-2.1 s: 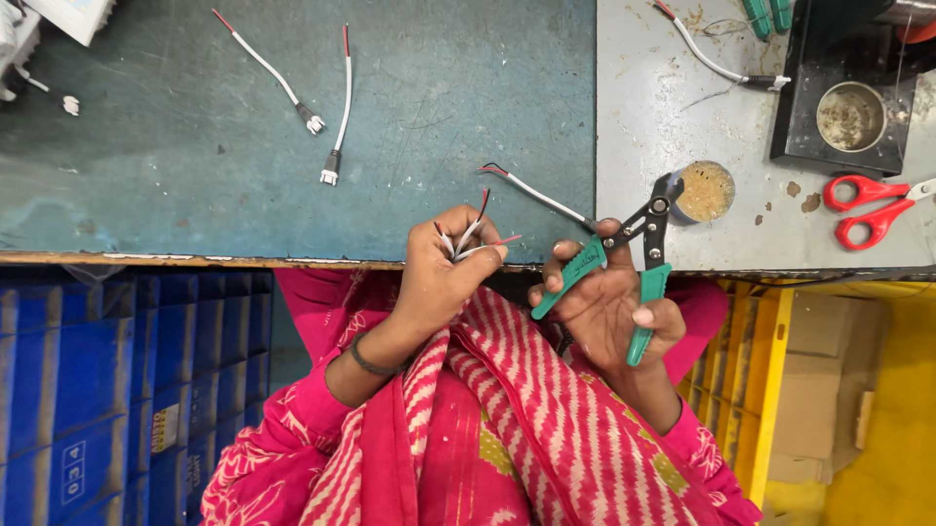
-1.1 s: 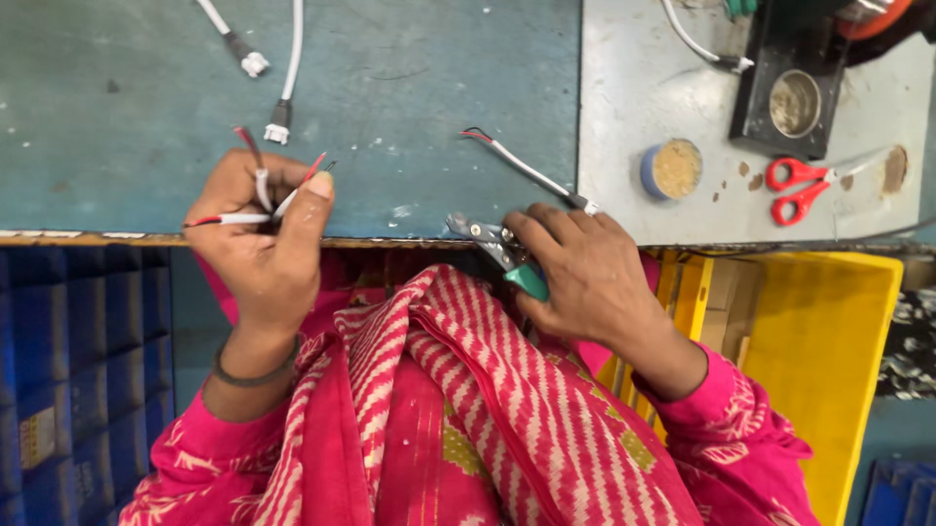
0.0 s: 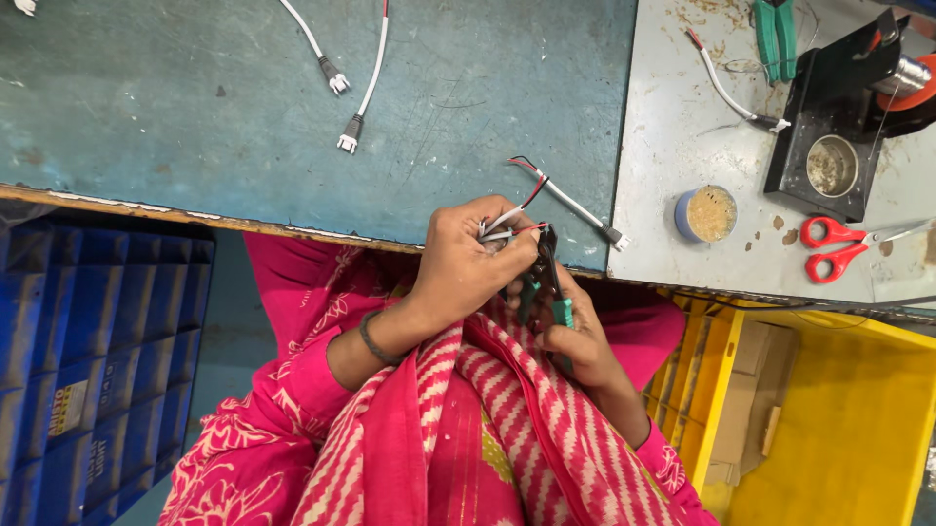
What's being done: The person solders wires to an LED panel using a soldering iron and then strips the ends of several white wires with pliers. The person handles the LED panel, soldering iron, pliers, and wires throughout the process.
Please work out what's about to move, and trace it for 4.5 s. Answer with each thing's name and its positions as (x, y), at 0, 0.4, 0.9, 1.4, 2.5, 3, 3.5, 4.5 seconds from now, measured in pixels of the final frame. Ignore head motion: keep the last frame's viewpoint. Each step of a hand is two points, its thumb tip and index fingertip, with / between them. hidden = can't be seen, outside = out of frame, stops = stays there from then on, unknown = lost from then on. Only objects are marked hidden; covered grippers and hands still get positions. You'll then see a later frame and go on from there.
green-handled wire stripper: (548, 281) (547, 283) (564, 290) (694, 335) (571, 320) (571, 320) (797, 356) (680, 328)
bunch of white connector wires: (500, 225) (501, 231) (516, 245) (541, 268) (545, 276) (542, 278) (531, 273) (558, 274)
left hand: (533, 235)/(527, 243) (533, 242)/(527, 246) (545, 258)/(544, 257) (584, 269)/(580, 268) (565, 278)/(562, 269) (565, 282)/(561, 272) (558, 282)/(556, 276) (589, 278)/(588, 266)
right hand: (552, 336)/(525, 261) (537, 330)/(528, 266) (554, 337)/(548, 284) (670, 383)/(674, 296) (569, 367)/(549, 299) (564, 360)/(557, 315) (762, 386)/(786, 347) (638, 378)/(656, 295)

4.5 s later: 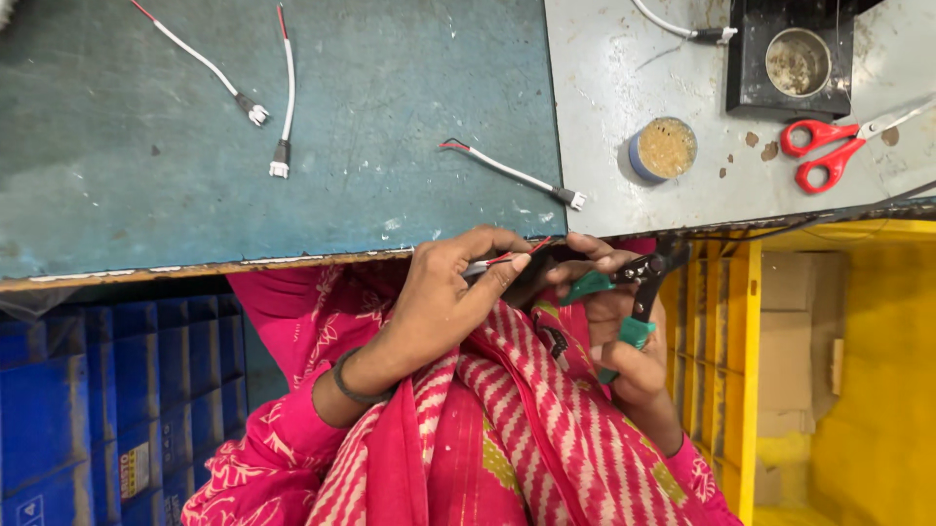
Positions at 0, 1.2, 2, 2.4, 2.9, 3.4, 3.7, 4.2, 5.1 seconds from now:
green-handled wire stripper: (629, 292) (537, 302) (595, 314) (595, 302) (546, 309) (536, 307) (535, 306) (537, 304) (594, 314)
bunch of white connector wires: (490, 263) (477, 264) (458, 283) (474, 269) (473, 268) (480, 269) (478, 267) (479, 267) (472, 277)
left hand: (520, 261)/(522, 249) (505, 264)/(505, 266) (485, 252)/(481, 251) (504, 266)/(503, 265) (502, 258)/(504, 255) (509, 261)/(509, 268) (508, 259)/(508, 270) (506, 260)/(502, 264) (502, 270)/(503, 259)
right hand: (597, 352)/(598, 263) (534, 346)/(508, 285) (631, 313)/(634, 278) (584, 355)/(571, 291) (553, 358)/(525, 304) (539, 353)/(508, 284) (536, 352)/(503, 292) (537, 352)/(516, 306) (586, 362)/(566, 296)

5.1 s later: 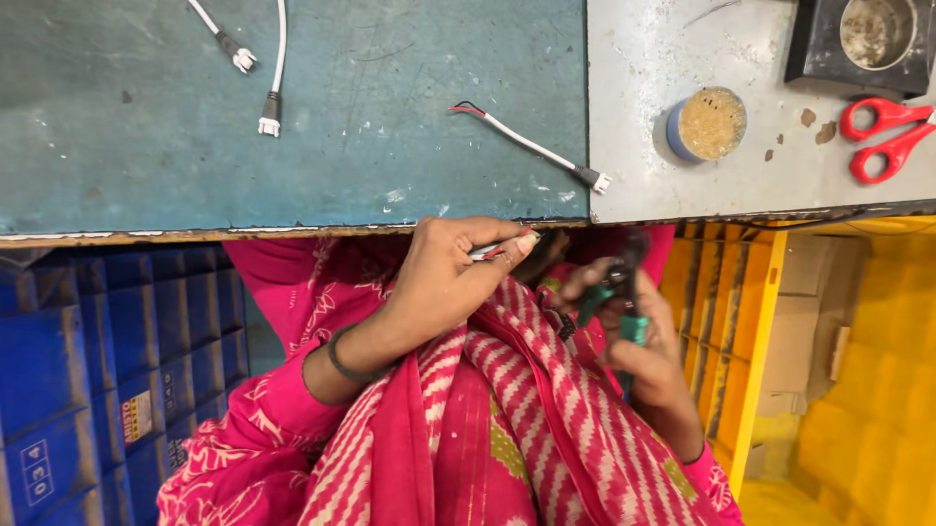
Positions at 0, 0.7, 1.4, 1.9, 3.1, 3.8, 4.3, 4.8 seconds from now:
green-handled wire stripper: (623, 295) (563, 304) (564, 304) (568, 296) (718, 278) (698, 274) (658, 258) (631, 250)
bunch of white connector wires: (490, 250) (525, 266) (530, 261) (539, 255) outside hidden hidden hidden
left hand: (524, 244)/(525, 230) (525, 272)/(534, 288) (525, 264)/(534, 276) (533, 265)/(539, 278) outside unknown
right hand: (610, 347)/(592, 273) (576, 356)/(532, 286) (568, 354)/(536, 291) (568, 346)/(551, 296) (697, 318)/(705, 254) (671, 323)/(678, 248) (630, 319)/(634, 238) (612, 317)/(606, 230)

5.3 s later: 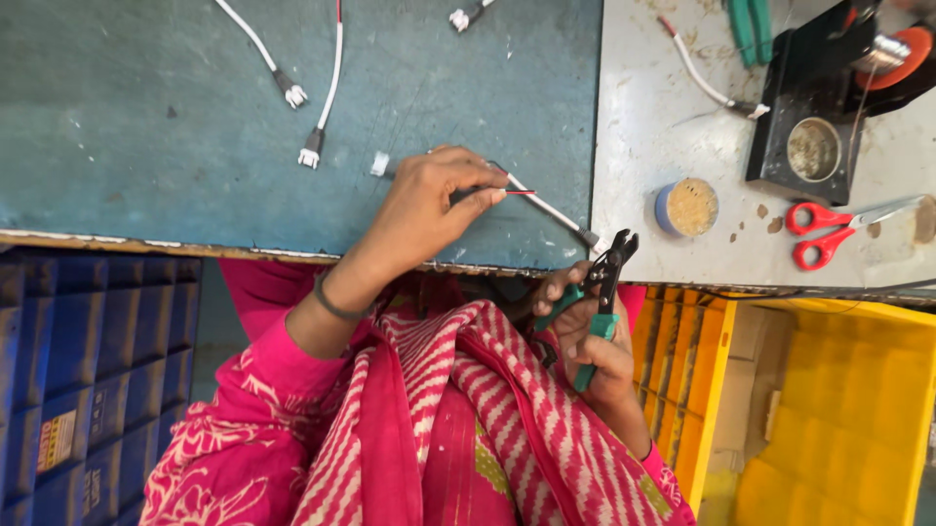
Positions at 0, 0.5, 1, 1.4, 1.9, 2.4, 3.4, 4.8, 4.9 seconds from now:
green-handled wire stripper: (600, 292) (587, 296) (555, 305) (540, 304) (541, 304) (541, 311) (550, 314) (539, 319) (538, 319)
white wire with connector: (465, 187) (490, 257) (495, 257) (486, 259) (491, 260) (499, 267) (502, 275) (492, 273) (493, 274)
left hand: (498, 194)/(503, 178) (520, 252)/(518, 249) (528, 256)/(529, 250) (520, 257)/(522, 242) (520, 256)/(526, 247) (529, 266)/(522, 260) (534, 278)/(529, 271) (523, 274)/(523, 277) (525, 272)/(521, 274)
right hand: (582, 355)/(574, 275) (571, 357)/(562, 277) (547, 360)/(532, 292) (537, 359)/(516, 290) (536, 355)/(515, 288) (540, 362)/(515, 276) (541, 355)/(533, 310) (530, 363)/(511, 294) (524, 362)/(511, 287)

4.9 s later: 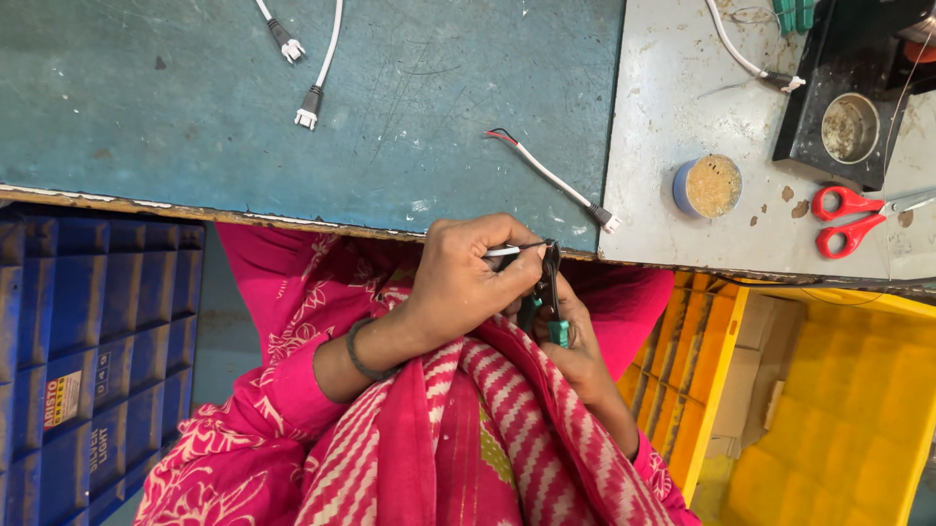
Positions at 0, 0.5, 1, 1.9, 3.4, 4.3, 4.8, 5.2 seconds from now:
green-handled wire stripper: (548, 298) (547, 301) (806, 332) (781, 344) (741, 326) (745, 360) (716, 274) (630, 257)
white wire with connector: (503, 251) (505, 259) (358, 240) outside hidden hidden hidden hidden
white wire with connector: outside outside outside outside hidden hidden (594, 187) (508, 202)
left hand: (538, 250)/(533, 252) (542, 256)/(532, 252) (482, 227)/(472, 222) outside unknown
right hand: (533, 343)/(521, 264) (514, 334)/(520, 283) (746, 359)/(783, 319) (740, 371)/(774, 311) (708, 358)/(734, 301) (700, 391)/(733, 331) (673, 331)/(691, 245) (599, 327)/(603, 231)

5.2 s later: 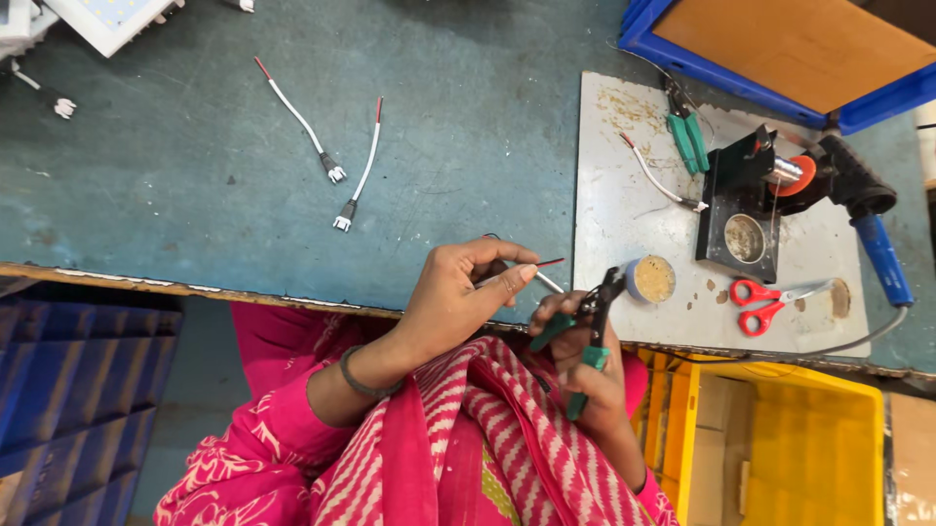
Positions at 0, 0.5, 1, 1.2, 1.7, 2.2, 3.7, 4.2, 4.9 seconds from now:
green-handled wire stripper: (589, 324) (606, 362) (566, 381) (543, 384) (522, 365) (517, 361) (641, 345) (656, 357) (663, 347)
white wire with connector: (507, 270) (502, 294) (476, 324) (477, 333) (472, 324) (476, 329) (461, 318) hidden hidden
left hand: (526, 274)/(533, 262) (528, 295)/(531, 286) (505, 316)/(507, 310) (506, 322)/(514, 322) (499, 317)/(497, 313) (504, 320)/(500, 315) (495, 307)/(495, 311) (586, 123)/(568, 121) (639, 147)/(658, 133)
right hand: (571, 382)/(567, 305) (564, 399)/(581, 325) (537, 412)/(541, 350) (523, 412)/(520, 353) (524, 409)/(504, 343) (504, 394)/(502, 337) (623, 382)/(632, 336) (634, 396)/(643, 338) (645, 392)/(649, 335)

